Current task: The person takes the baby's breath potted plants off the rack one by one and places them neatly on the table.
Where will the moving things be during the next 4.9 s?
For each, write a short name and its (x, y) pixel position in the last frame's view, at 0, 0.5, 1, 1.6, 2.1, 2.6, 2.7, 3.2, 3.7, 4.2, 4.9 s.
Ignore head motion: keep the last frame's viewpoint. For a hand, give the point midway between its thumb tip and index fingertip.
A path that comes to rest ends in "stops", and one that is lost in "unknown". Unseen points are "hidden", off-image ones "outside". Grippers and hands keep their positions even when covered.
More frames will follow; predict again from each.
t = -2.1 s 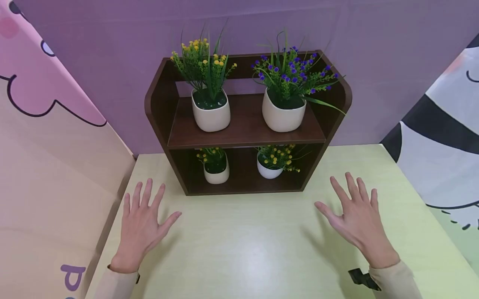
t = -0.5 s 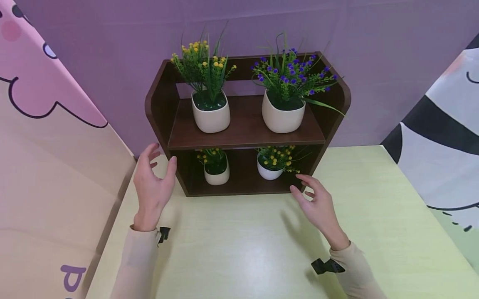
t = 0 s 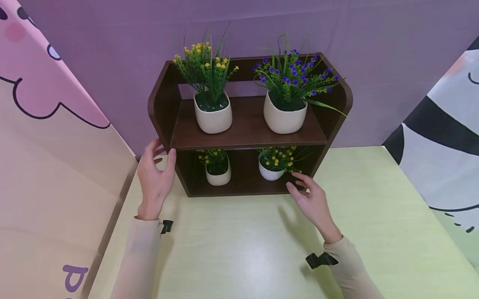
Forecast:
yellow baby's breath in round white pot: (273, 165) (273, 165) (273, 165) (273, 165) (273, 165) (272, 166) (271, 167) (273, 173) (276, 179) (286, 186) (302, 192)
right hand: (297, 177) (293, 174) (290, 171) (287, 168) (286, 166) (285, 170) (285, 171) (288, 177) (293, 186) (302, 193) (318, 202)

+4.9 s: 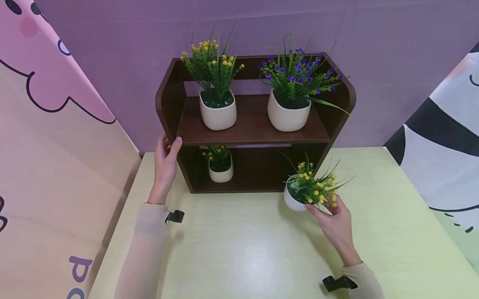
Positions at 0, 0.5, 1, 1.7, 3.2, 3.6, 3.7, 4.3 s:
yellow baby's breath in round white pot: (304, 189) (320, 192) (335, 193) (357, 197) (374, 192) stops
right hand: (320, 200) (335, 204) (350, 203) (371, 207) (390, 205) (387, 205) (386, 204) (391, 203)

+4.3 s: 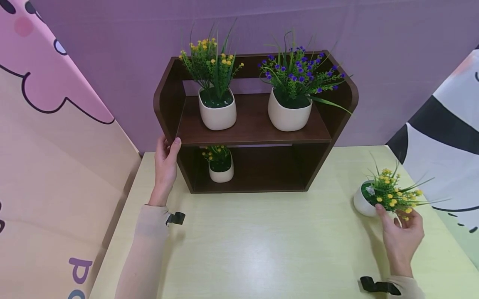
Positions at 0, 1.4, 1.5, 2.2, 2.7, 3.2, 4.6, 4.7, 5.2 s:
right hand: (393, 203) (387, 174) (383, 173) (353, 162) (340, 154) (331, 147) (315, 129) (314, 128) (311, 121)

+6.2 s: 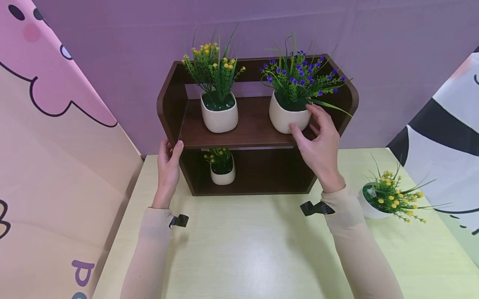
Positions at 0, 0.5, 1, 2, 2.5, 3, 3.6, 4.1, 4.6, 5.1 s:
purple baby's breath in cream pot: (292, 100) (293, 100) (294, 102) (302, 110) (303, 120) (305, 134) (302, 146) (303, 155) (308, 166) (315, 175)
right hand: (305, 117) (305, 118) (307, 120) (315, 132) (317, 144) (321, 158) (321, 171) (322, 179) (327, 190) (330, 197)

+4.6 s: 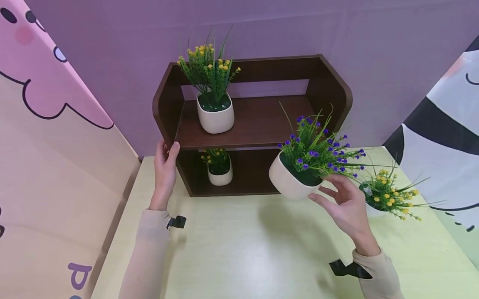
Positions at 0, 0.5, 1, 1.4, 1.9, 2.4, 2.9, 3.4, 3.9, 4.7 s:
purple baby's breath in cream pot: (304, 165) (310, 174) (316, 184) (322, 191) (332, 196) (331, 195) (329, 195) (326, 195) stops
right hand: (323, 189) (326, 196) (330, 206) (335, 212) (343, 216) (342, 215) (340, 214) (338, 213) (335, 215) (341, 212)

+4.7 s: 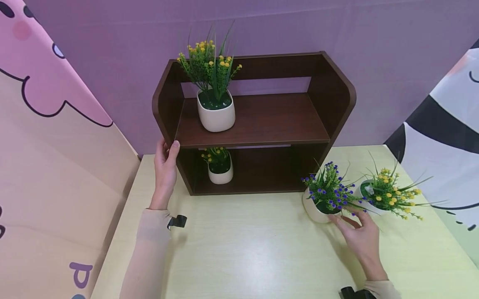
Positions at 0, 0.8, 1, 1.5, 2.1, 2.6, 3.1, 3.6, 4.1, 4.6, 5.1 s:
left hand: (187, 139) (187, 140) (187, 139) (186, 139) (186, 139) (186, 141) (188, 152) (196, 165) (212, 176) (220, 178) (224, 180)
right hand: (342, 211) (363, 199) (368, 195) (372, 179) (364, 160) (358, 146) (354, 137) (345, 132) (337, 127) (333, 125) (333, 125)

